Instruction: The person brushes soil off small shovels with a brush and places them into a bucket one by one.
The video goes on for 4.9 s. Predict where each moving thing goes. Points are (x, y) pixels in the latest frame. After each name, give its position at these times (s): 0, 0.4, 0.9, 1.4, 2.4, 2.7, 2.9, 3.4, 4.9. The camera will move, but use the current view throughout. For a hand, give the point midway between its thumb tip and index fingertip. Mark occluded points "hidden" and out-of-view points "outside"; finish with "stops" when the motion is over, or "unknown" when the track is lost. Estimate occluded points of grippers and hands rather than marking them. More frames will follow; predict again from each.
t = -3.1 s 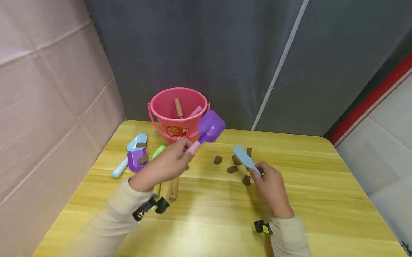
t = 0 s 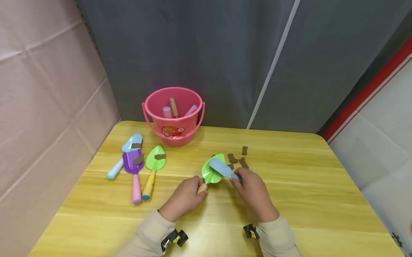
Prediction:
light blue brush: (223, 169) (223, 167) (236, 157) (223, 170) (227, 159) (230, 160) (219, 172) (232, 158) (222, 169)
green shovel with wooden handle: (210, 177) (209, 178) (213, 180) (210, 178) (213, 183) (208, 179) (209, 180) (216, 187) (210, 179)
brown soil piece: (208, 168) (214, 170) (222, 172) (222, 172) (221, 172) (216, 168) (218, 171) (225, 177) hidden
left hand: (204, 193) (205, 195) (208, 199) (206, 195) (207, 200) (204, 197) (204, 196) (207, 203) (204, 194)
right hand: (233, 180) (232, 178) (244, 170) (232, 181) (235, 170) (237, 174) (231, 182) (240, 170) (232, 181)

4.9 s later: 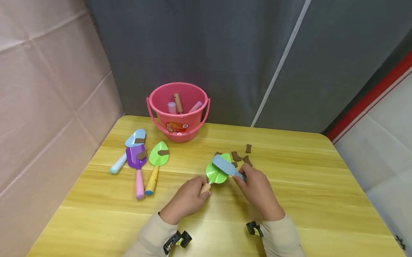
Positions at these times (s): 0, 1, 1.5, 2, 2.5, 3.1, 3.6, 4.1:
light blue brush: (227, 167) (224, 172) (235, 158) (226, 175) (233, 160) (226, 172) (237, 161) (239, 160)
green shovel with wooden handle: (214, 176) (212, 177) (220, 187) (208, 173) (219, 185) (213, 179) stops
brown soil piece: hidden hidden (229, 185) (229, 176) (229, 168) hidden hidden (240, 183)
left hand: (208, 192) (207, 194) (213, 204) (205, 190) (212, 201) (207, 194) stops
right hand: (236, 179) (236, 181) (243, 171) (238, 186) (243, 173) (238, 182) (245, 175) (246, 173)

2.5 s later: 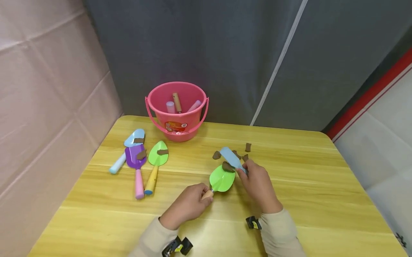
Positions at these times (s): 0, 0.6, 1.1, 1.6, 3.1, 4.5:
light blue brush: (232, 159) (225, 172) (236, 161) (238, 159) (220, 164) (234, 155)
green shovel with wooden handle: (218, 184) (212, 178) (212, 178) (212, 179) (211, 175) (211, 173)
brown soil piece: (228, 167) hidden hidden (239, 182) stops
left hand: (211, 200) (206, 193) (205, 195) (204, 194) (207, 189) (207, 188)
right hand: (242, 172) (237, 181) (244, 174) (245, 172) (229, 176) (240, 169)

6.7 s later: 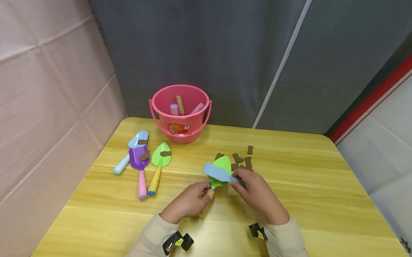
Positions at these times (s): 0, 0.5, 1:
light blue brush: (220, 173) (234, 160) hidden
right hand: (233, 182) (242, 172) unknown

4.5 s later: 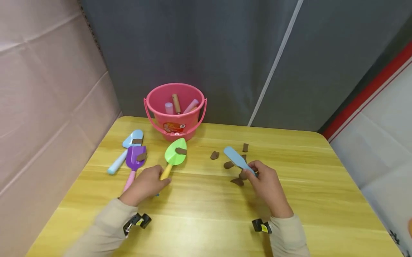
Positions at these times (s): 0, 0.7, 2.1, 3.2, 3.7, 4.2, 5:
light blue brush: (238, 159) (224, 170) (223, 163) (231, 160) (221, 171) (231, 158) (221, 168)
green shovel with yellow handle: (171, 161) (210, 176) (212, 185) (209, 178) (214, 179) (211, 178) (210, 177)
left hand: (166, 182) (206, 196) (209, 209) (204, 198) (208, 199) (203, 194) (200, 192)
right hand: (245, 172) (233, 180) (234, 173) (239, 171) (233, 179) (239, 171) (232, 178)

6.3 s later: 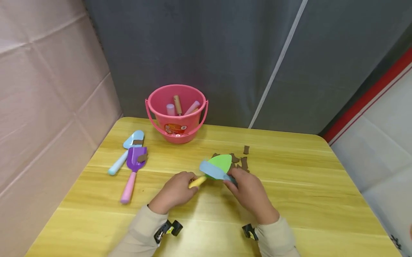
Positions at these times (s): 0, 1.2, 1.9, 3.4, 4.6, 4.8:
light blue brush: (216, 172) (233, 149) (231, 156) (234, 155) (225, 159) (236, 156)
green shovel with yellow handle: (209, 175) (207, 157) (210, 169) stops
left hand: (198, 186) (201, 170) (201, 181) stops
right hand: (229, 179) (241, 159) (238, 165) (239, 166) (233, 170) (240, 165)

